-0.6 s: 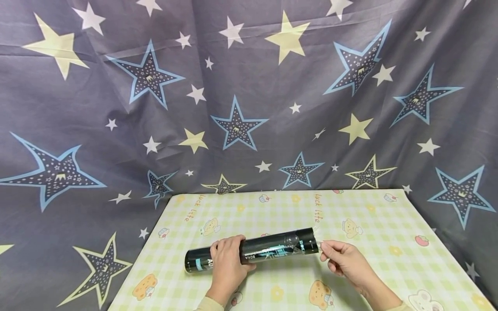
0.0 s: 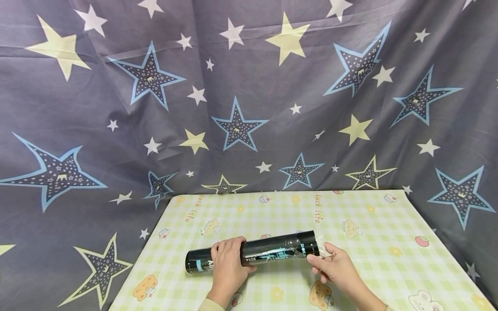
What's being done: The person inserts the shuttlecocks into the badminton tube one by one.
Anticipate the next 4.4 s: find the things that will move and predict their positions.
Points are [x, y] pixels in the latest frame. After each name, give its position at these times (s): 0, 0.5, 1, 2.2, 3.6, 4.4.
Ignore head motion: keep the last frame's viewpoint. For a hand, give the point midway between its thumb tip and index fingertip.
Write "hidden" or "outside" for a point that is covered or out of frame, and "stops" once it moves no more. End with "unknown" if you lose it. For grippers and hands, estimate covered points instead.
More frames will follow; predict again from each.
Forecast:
black badminton tube: [251, 252] [251, 252] [252, 253] [245, 240] [241, 224] hidden
left hand: [245, 252] [245, 252] [246, 253] [240, 242] [237, 223] unknown
right hand: [302, 250] [299, 251] [298, 260] [315, 243] [353, 227] unknown

